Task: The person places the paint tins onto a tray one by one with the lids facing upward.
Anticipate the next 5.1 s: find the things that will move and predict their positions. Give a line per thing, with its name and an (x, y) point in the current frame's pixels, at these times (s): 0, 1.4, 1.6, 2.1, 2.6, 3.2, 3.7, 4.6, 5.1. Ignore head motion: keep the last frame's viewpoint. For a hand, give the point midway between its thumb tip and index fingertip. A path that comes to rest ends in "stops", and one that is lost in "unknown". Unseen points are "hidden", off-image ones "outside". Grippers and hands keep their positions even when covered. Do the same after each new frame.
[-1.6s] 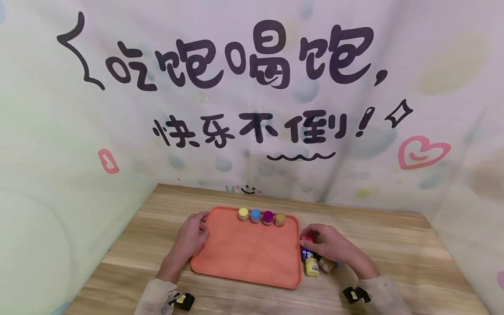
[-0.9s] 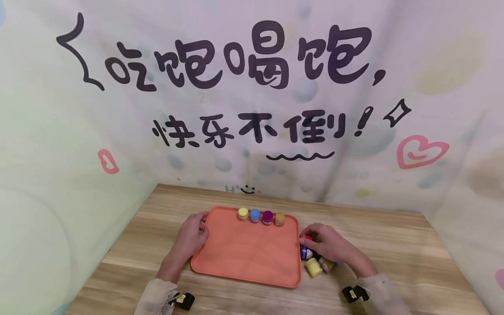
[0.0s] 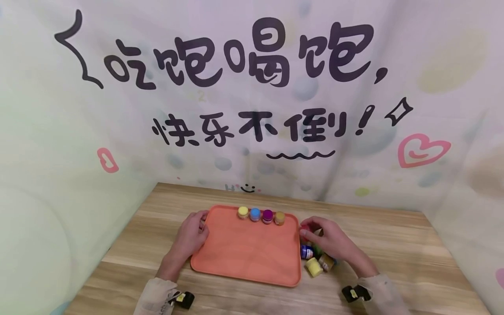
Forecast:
red paint tin: (306, 230) (285, 227) (282, 228) (273, 228) (259, 223) (246, 222) (234, 218) (230, 214) (232, 214)
right hand: (299, 230) (280, 227) (278, 227) (270, 227) (257, 223) (243, 222) (231, 218) (227, 212) (234, 210)

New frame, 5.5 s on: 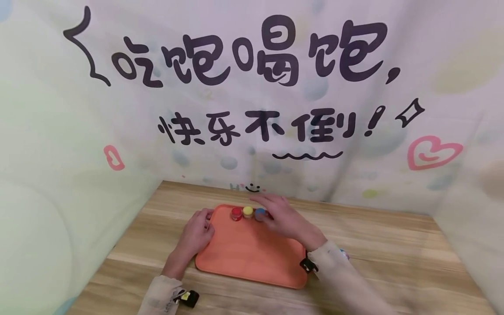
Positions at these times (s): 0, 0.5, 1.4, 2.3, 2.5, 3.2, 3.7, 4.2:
dark blue paint tin: (310, 256) (310, 256) (310, 256) (314, 253) (314, 253) (301, 240) (277, 235) (256, 232)
right hand: (253, 207) (274, 217) (304, 242) (304, 253) (304, 252) (295, 242) (272, 235) (252, 231)

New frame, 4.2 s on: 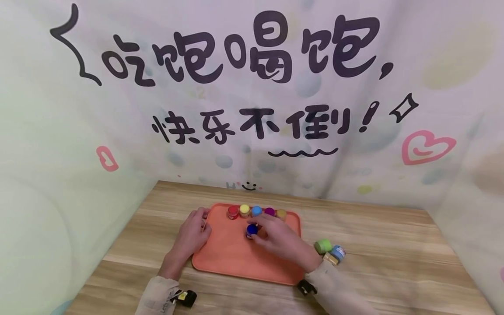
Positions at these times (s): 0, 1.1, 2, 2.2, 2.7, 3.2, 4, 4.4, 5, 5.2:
dark blue paint tin: (252, 230) (237, 226) stops
green paint tin: (323, 247) (323, 247) (323, 247) (323, 247) (323, 247) (323, 247) (326, 242) (324, 239) (323, 238) (317, 236)
right hand: (248, 229) (235, 227) (253, 229) (263, 228) (288, 231) (306, 239) (314, 240) (313, 240) (311, 238) (308, 237)

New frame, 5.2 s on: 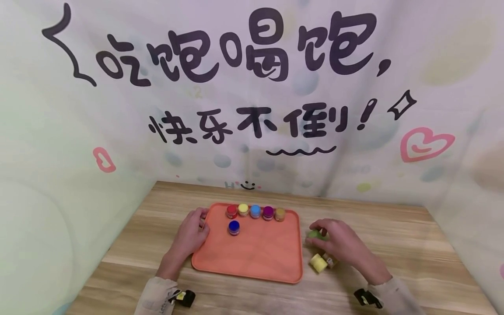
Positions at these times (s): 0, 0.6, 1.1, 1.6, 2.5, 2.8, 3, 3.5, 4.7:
green paint tin: (316, 235) (294, 234) (276, 232) (260, 232) (250, 230) stops
right hand: (307, 235) (290, 234) (272, 232) (255, 232) (247, 229) (250, 230) (255, 231) (278, 228) (303, 253)

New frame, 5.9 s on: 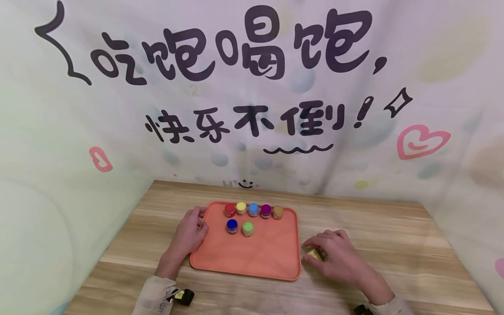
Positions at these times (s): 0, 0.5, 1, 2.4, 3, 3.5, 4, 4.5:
pale yellow paint tin: (314, 255) (308, 246) (306, 239) (278, 228) (267, 230) (263, 227) (259, 225) (259, 225)
right hand: (302, 253) (301, 246) (300, 237) (276, 228) (264, 229) (259, 221) (260, 222) (266, 223)

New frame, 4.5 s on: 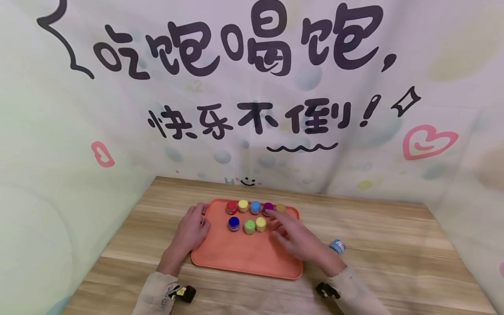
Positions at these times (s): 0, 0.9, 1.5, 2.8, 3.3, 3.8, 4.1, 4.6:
ochre paint tin: hidden hidden hidden (326, 252) (316, 246) (308, 242) (302, 239) (296, 235)
right hand: (268, 222) (292, 229) (310, 244) (315, 252) (309, 246) (302, 242) (296, 239) (290, 235)

